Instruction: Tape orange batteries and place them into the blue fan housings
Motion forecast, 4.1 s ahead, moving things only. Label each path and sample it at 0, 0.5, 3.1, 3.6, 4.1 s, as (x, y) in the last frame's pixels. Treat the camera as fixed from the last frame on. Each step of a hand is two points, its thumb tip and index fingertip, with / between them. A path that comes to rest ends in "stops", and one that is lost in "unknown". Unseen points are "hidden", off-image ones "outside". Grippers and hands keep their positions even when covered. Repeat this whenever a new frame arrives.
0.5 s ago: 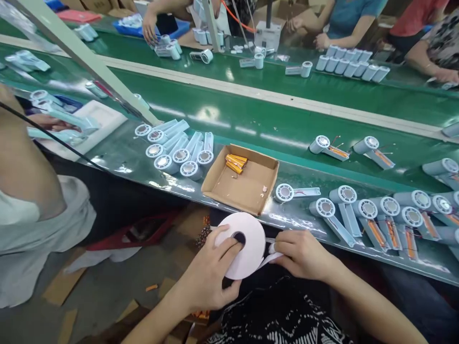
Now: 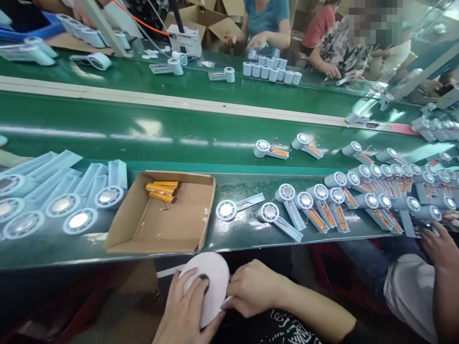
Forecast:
white tape roll: (205, 286) (210, 290) (239, 187) (239, 187) hidden
left hand: (214, 306)/(207, 284) (201, 330)/(207, 296) (178, 287)/(174, 279) (232, 249)/(227, 244) (147, 304)/(145, 304)
right hand: (219, 310)/(228, 302) (248, 316)/(237, 278) (217, 238)/(226, 227) (210, 245)/(205, 223) (167, 290)/(165, 285)

